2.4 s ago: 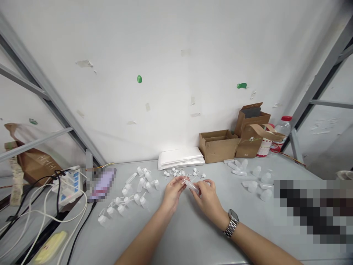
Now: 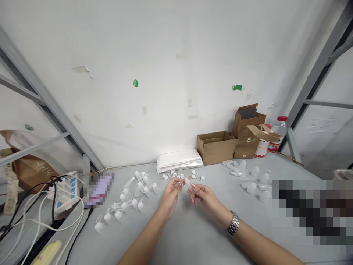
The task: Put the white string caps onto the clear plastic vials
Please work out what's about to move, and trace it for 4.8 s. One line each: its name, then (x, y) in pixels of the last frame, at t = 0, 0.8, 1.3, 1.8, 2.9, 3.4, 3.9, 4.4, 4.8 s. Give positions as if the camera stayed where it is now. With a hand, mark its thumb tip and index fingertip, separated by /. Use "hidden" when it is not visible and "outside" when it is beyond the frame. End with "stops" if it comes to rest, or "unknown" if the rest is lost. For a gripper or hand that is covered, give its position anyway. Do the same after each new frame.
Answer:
white string cap: (183, 182) (183, 184) (185, 187) (185, 190) (182, 183) stops
left hand: (183, 183)/(183, 184) (181, 181)/(181, 179) (186, 192)/(186, 190) (188, 192)/(190, 190) (180, 180)/(181, 180) (184, 183)/(187, 179) stops
right hand: (193, 184)/(189, 194) (190, 191)/(192, 189) (195, 187)/(194, 186) (197, 187)/(194, 186) (192, 190)/(191, 188) (189, 191)/(189, 195) (190, 187)/(188, 201) (190, 187)/(189, 196) (191, 186)/(191, 200)

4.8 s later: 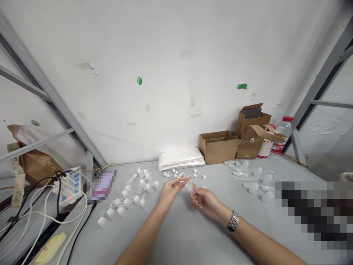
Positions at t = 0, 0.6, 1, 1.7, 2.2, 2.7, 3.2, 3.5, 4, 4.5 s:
clear plastic vial: (190, 188) (194, 182) (188, 185) (188, 186) (188, 185) (189, 187) (188, 185) (188, 187) (187, 187) (213, 167)
white string cap: (183, 181) (185, 181) (182, 182) (182, 183) (183, 183) (184, 184) (183, 183) (183, 185) (182, 184) (213, 162)
left hand: (186, 182)/(188, 179) (186, 185)/(187, 186) (174, 175)/(176, 170) (178, 177)/(180, 173) (178, 177)/(181, 175) (180, 179)/(184, 176) (176, 175)/(182, 172) (180, 178)/(184, 174) (176, 175)/(183, 172) (179, 181)/(180, 177)
right hand: (192, 184)/(192, 199) (197, 178)/(198, 189) (192, 184)/(193, 194) (193, 184)/(194, 195) (193, 185)/(194, 196) (191, 186)/(195, 197) (192, 185)/(194, 196) (191, 186)/(194, 197) (189, 189)/(186, 192) (208, 169)/(210, 169)

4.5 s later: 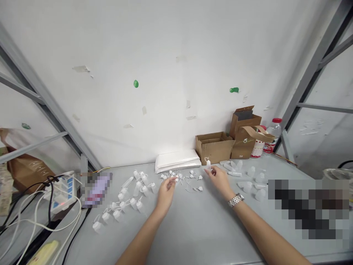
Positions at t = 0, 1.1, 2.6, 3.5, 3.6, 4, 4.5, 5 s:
clear plastic vial: (248, 187) (245, 185) (184, 188) stops
left hand: (176, 182)/(177, 179) (177, 183)/(176, 183) (181, 184)/(182, 182) (181, 183)/(184, 180) stops
right hand: (204, 169)/(206, 170) (241, 182)/(243, 184) (182, 194)/(182, 193) (183, 190)/(184, 192) (184, 189)/(184, 191) (182, 189)/(182, 189) (184, 188)/(184, 191) (186, 187)/(183, 195)

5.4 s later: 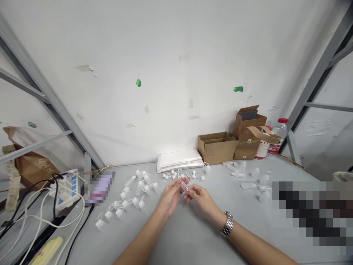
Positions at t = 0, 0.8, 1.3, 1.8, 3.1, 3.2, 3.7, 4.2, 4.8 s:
clear plastic vial: (184, 187) (187, 187) (182, 187) (185, 184) (189, 180) (190, 180) (189, 183) (186, 188) (187, 190)
thin white string loop: (181, 182) (183, 182) (176, 177) (180, 178) (185, 171) (186, 170) (183, 172) (184, 179) (185, 179)
white string cap: hidden hidden hidden hidden hidden hidden (173, 179) (182, 181) (182, 182)
left hand: (181, 180)/(185, 179) (183, 182)/(186, 178) (170, 174)/(172, 170) (173, 176)/(177, 176) unknown
right hand: (186, 188)/(185, 194) (188, 187)/(187, 196) (187, 188)/(187, 196) (188, 186)/(188, 190) (191, 183)/(190, 184) (191, 184)/(188, 184) (189, 187)/(187, 187) (186, 194)/(189, 191) (189, 195)/(188, 194)

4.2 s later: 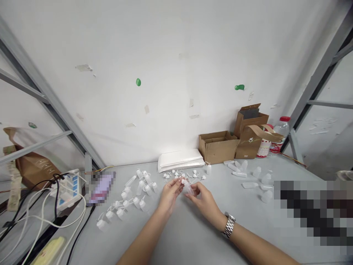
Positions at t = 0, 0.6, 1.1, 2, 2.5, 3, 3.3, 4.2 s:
left hand: (182, 180)/(183, 179) (185, 182)/(185, 180) (184, 182)/(186, 178) (183, 181)/(184, 180) (183, 182)/(185, 182) (184, 185)/(186, 187) (186, 185)/(187, 187) (184, 183)/(184, 185)
right hand: (187, 194)/(190, 191) (190, 194)/(189, 194) (191, 185)/(189, 192) (191, 184)/(190, 196) (189, 188)/(190, 199) (192, 182)/(192, 193) (193, 181)/(195, 190) (190, 186)/(192, 195)

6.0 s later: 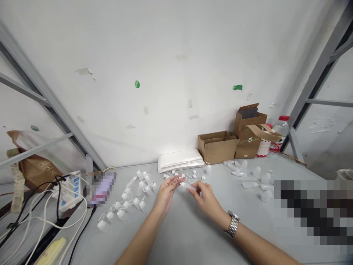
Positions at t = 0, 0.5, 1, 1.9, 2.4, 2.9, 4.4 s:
clear plastic vial: (188, 188) (189, 189) (225, 165) (216, 170) stops
thin white string loop: (181, 180) (182, 181) (220, 156) (213, 163) stops
white string cap: (183, 185) (183, 186) (223, 161) (216, 167) stops
clear plastic vial: (250, 185) (250, 185) (250, 185) (250, 185) (250, 185) (232, 188) (195, 182)
thin white string loop: hidden hidden hidden hidden hidden (177, 185) (185, 176)
left hand: (178, 179)/(180, 176) (181, 181)/(182, 174) (177, 181)/(178, 176) (179, 187)/(179, 188) (178, 186)/(178, 186) (177, 185)/(178, 185) (183, 180)/(184, 177)
right hand: (189, 189)/(191, 191) (190, 191)/(190, 192) (218, 165)/(220, 167) (269, 183)/(276, 182) (260, 185)/(260, 188) (228, 187)/(228, 188) (194, 184)/(195, 183)

